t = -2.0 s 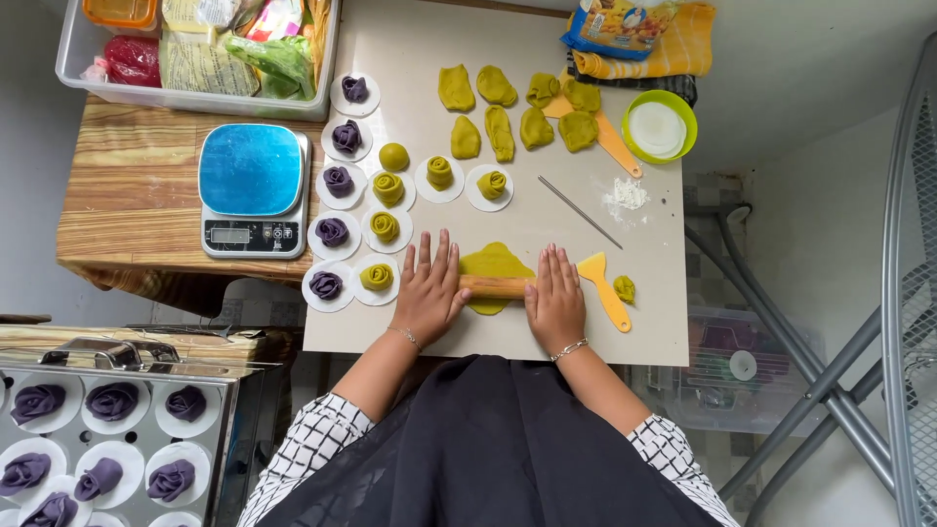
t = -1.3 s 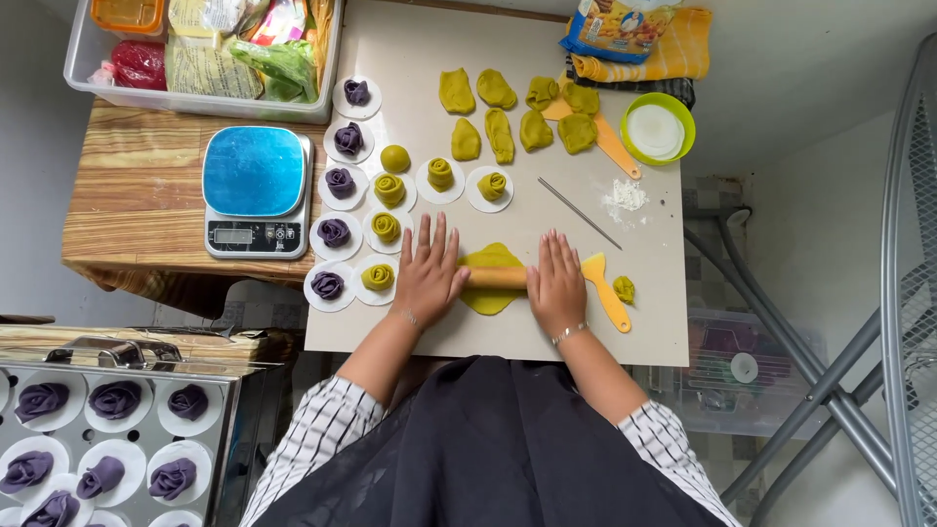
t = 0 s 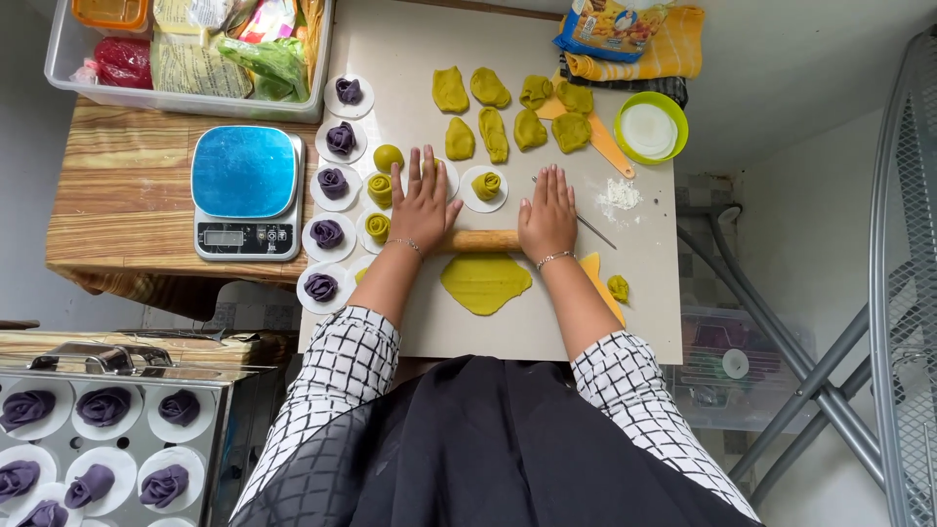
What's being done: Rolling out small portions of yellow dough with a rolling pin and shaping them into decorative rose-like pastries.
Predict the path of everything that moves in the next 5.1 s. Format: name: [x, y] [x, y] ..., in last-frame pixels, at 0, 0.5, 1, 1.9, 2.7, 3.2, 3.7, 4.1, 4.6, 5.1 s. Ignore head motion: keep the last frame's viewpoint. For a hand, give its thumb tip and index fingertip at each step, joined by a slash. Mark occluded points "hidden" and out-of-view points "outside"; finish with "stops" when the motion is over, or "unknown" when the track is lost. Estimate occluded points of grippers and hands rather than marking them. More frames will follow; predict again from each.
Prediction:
wooden rolling pin: [485, 240] [490, 266] [490, 266] [491, 294] [492, 291] [489, 278] [488, 271] [490, 295] [488, 278] [490, 289]
left hand: [463, 200]/[442, 163] [464, 260]/[453, 219] [465, 257]/[448, 216] [460, 320]/[448, 277] [458, 317]/[450, 278] [458, 257]/[447, 228] [460, 246]/[442, 208] [460, 307]/[449, 263] [464, 264]/[448, 224] [462, 293]/[451, 250]
right hand: [524, 201]/[542, 172] [527, 252]/[538, 225] [524, 252]/[531, 227] [527, 334]/[530, 289] [534, 330]/[532, 289] [527, 257]/[532, 232] [529, 239]/[537, 215] [527, 301]/[533, 271] [523, 263]/[527, 231] [524, 296]/[527, 261]

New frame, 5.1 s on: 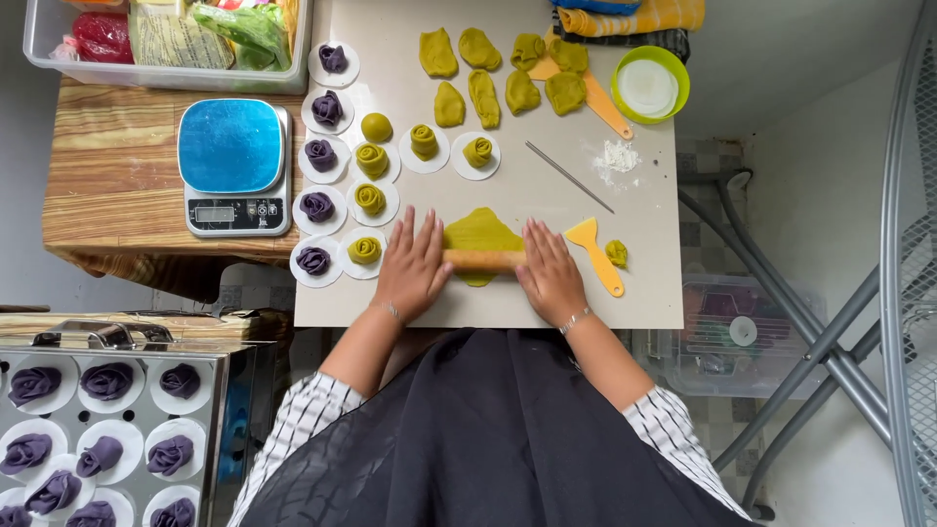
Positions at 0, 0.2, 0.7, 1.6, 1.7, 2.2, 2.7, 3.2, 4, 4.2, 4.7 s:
wooden rolling pin: [483, 261] [483, 255] [484, 266] [485, 238] [487, 227] [483, 256] [485, 220] [484, 231] [484, 232] [480, 202] [484, 235]
left hand: [454, 265]/[442, 222] [455, 248]/[442, 211] [454, 276]/[444, 233] [461, 219]/[444, 183] [462, 198]/[442, 159] [456, 263]/[441, 220] [462, 184]/[444, 143] [459, 209]/[439, 169] [458, 213]/[438, 172] [453, 151]/[429, 114] [457, 227]/[435, 187]
right hand: [519, 267]/[520, 231] [520, 253]/[520, 219] [514, 281]/[523, 242] [519, 216]/[532, 188] [519, 195]/[533, 166] [514, 262]/[526, 229] [517, 183]/[536, 153] [518, 206]/[531, 176] [515, 212]/[528, 181] [517, 153]/[536, 122] [513, 225]/[526, 189]

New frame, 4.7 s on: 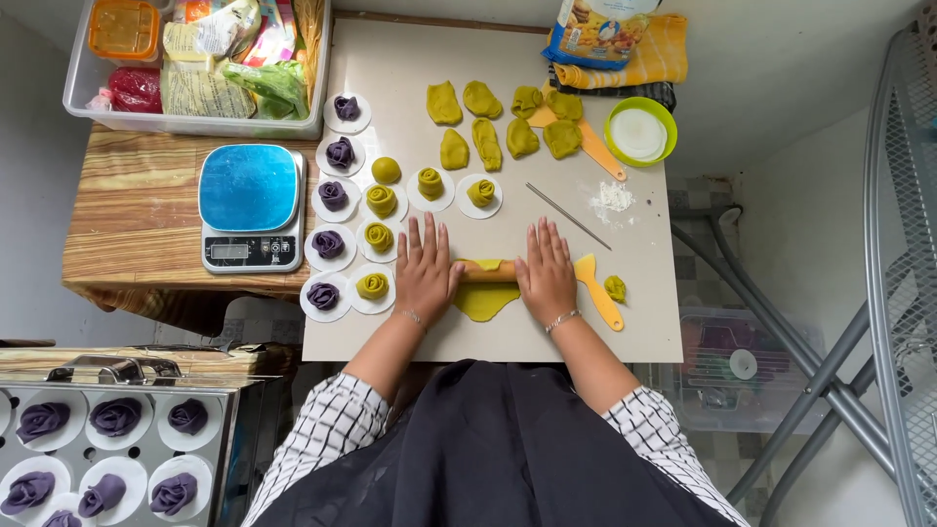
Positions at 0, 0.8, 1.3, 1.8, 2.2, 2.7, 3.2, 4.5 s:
left hand: [463, 263]/[443, 225] [466, 287]/[445, 249] stops
right hand: [516, 261]/[528, 228] [487, 297]/[485, 277] [487, 272]/[485, 271] [492, 280]/[488, 274] [490, 301]/[487, 283] [483, 293]/[480, 288] [486, 285]/[483, 282] [518, 274]/[513, 252]

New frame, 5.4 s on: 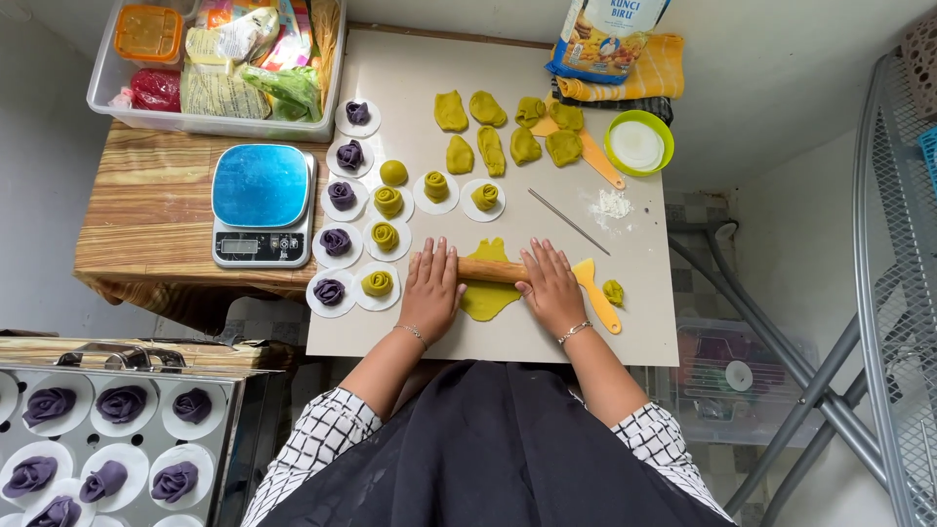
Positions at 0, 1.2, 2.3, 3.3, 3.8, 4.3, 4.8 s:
wooden rolling pin: [495, 271] [544, 243] [553, 242] stops
yellow-orange plastic scraper: [596, 294] [596, 294] [610, 291] [650, 311] [636, 320] [628, 321] [638, 319]
left hand: [465, 286]/[453, 251] [503, 318]/[509, 284] [479, 339]/[487, 316] [457, 325]/[462, 301] stops
right hand: [516, 284]/[522, 252] [552, 289]/[572, 277] [619, 303]/[628, 305] [632, 298]/[640, 292] [612, 303]/[624, 292] [616, 310]/[621, 298] [619, 313]/[624, 299]

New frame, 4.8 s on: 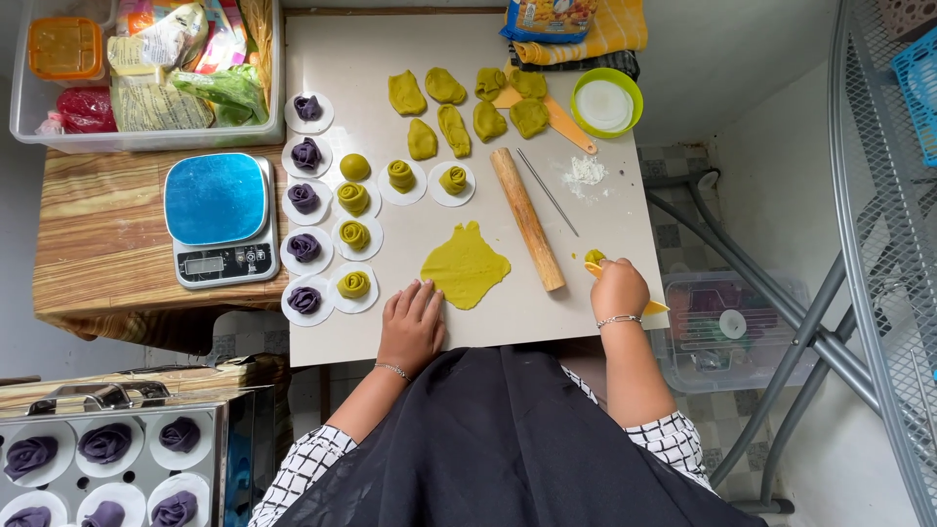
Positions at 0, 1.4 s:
right hand: [602, 282]/[605, 268] [623, 268]/[613, 248]

